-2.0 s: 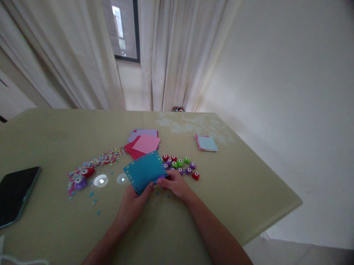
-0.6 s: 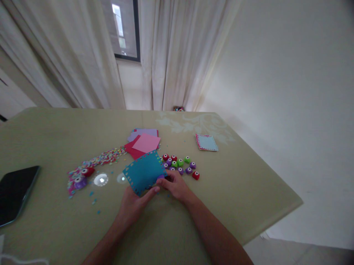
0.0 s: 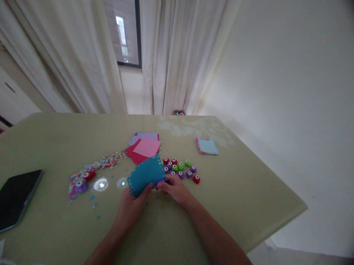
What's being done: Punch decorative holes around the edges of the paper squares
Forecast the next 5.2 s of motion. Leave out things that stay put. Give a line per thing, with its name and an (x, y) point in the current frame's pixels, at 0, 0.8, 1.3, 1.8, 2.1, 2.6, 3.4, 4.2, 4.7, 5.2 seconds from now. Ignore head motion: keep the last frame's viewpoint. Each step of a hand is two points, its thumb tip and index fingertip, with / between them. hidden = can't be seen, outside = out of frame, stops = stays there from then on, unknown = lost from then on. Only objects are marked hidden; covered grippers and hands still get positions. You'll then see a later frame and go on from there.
teal paper square: (146, 174) (135, 169) (134, 170) (127, 168) (113, 165) (115, 166) (128, 167) (150, 169) (145, 170) (139, 170)
purple craft punch: (161, 183) (169, 175) (169, 173) (169, 177) (158, 183) (160, 182) (197, 164) stops
purple craft punch: (81, 187) (81, 187) (81, 187) (81, 187) (81, 187) (81, 187) (81, 187) hidden hidden (152, 201)
left hand: (152, 183)/(150, 184) (147, 180)/(147, 180) (147, 180)/(146, 184) (141, 177)/(141, 181) (131, 173)/(132, 177) (131, 174)/(134, 178) (139, 176)/(143, 181) (151, 179)/(150, 188) unknown
right hand: (157, 184)/(159, 189) (175, 167)/(166, 165) (174, 169)/(166, 166) (173, 174)/(167, 168) (157, 183)/(153, 181) (155, 181)/(156, 181) (196, 160)/(198, 161) (64, 204)/(71, 192) unknown

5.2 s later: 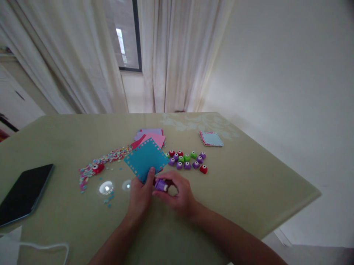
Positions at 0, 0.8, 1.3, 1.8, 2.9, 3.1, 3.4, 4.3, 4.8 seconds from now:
teal paper square: (147, 159) (145, 163) (148, 166) (147, 166) (150, 163) (150, 162) (150, 163) stops
purple craft punch: (161, 185) (173, 170) (172, 171) (172, 169) stops
left hand: (155, 165)/(158, 177) (157, 170)/(158, 184) (158, 172)/(159, 183) (158, 172)/(157, 182) (158, 172)/(157, 185) (158, 171)/(157, 185) (158, 172)/(157, 185) (160, 173)/(159, 186) (161, 173)/(160, 186)
right hand: (149, 193)/(155, 179) (163, 175)/(173, 167) (162, 177)/(170, 168) (163, 174)/(172, 167) (170, 167)/(170, 168) (172, 164)/(172, 166) (170, 166)/(170, 168) (170, 166)/(173, 171) (170, 167)/(173, 172)

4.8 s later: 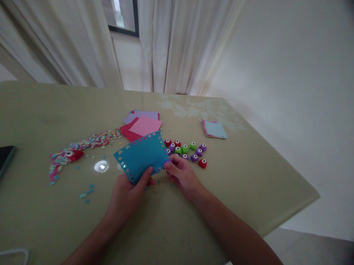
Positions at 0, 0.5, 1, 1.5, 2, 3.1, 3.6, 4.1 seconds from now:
teal paper square: (143, 157) (143, 157) (126, 152) (123, 153) (128, 152) (172, 145) (173, 142) (176, 140)
purple craft punch: (168, 163) (168, 163) (170, 167) (162, 169) (165, 162) stops
left hand: (152, 168)/(151, 182) (152, 169)/(151, 181) (143, 164)/(144, 177) (143, 165)/(144, 179) (143, 165)/(147, 173) (186, 255)/outside unknown
right hand: (163, 163)/(167, 167) (162, 164)/(169, 166) (155, 172)/(159, 167) (159, 173)/(155, 166) (166, 161)/(164, 155) (187, 151)/(182, 154) (187, 151)/(183, 152) (192, 151)/(187, 151)

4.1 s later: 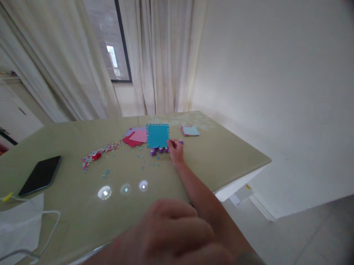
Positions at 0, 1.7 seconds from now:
teal paper square: (158, 135) (192, 129)
left hand: (209, 224)/(186, 249) (171, 183)/(172, 187)
right hand: (168, 140)/(167, 143) (193, 125)/(196, 125)

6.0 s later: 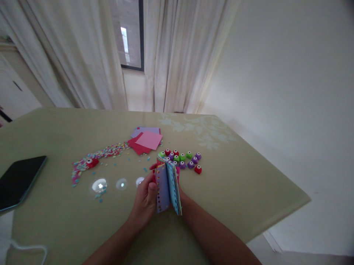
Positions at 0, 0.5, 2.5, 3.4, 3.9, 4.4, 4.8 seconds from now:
teal paper square: hidden hidden (161, 169) (170, 149) (197, 145) (214, 142) (214, 144)
stack of punched paper squares: (168, 188) (169, 188) (160, 166) (169, 150) (196, 146) (214, 143) (213, 145)
left hand: (156, 181)/(166, 177) (156, 178)/(166, 174) (155, 167)/(154, 165) (141, 158)/(149, 162) (148, 160)/(153, 165) (152, 161)/(155, 165) (141, 159)/(145, 157)

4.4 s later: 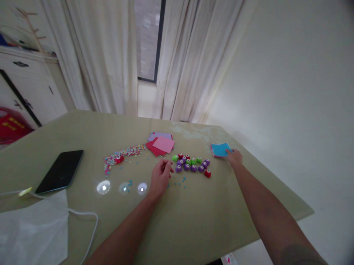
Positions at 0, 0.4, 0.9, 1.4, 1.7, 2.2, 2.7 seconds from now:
purple craft punch: (179, 169) (179, 169) (179, 169) (171, 170) hidden hidden hidden
bunch of red, green and purple craft punches: (191, 164) (191, 164) (187, 163) (179, 163) (176, 169) (170, 174) (153, 167)
left hand: (171, 161)/(172, 165) (161, 159)/(163, 158) (171, 165)/(172, 164) (177, 170)/(169, 155) (179, 173)/(171, 155) (179, 182)/(168, 161) (167, 171)/(150, 154)
right hand: (226, 144)/(228, 147) (209, 148)/(204, 151) (194, 150)/(187, 150) (181, 155)/(173, 151) (176, 162)/(168, 157) (168, 160)/(156, 154) (144, 145)/(135, 157)

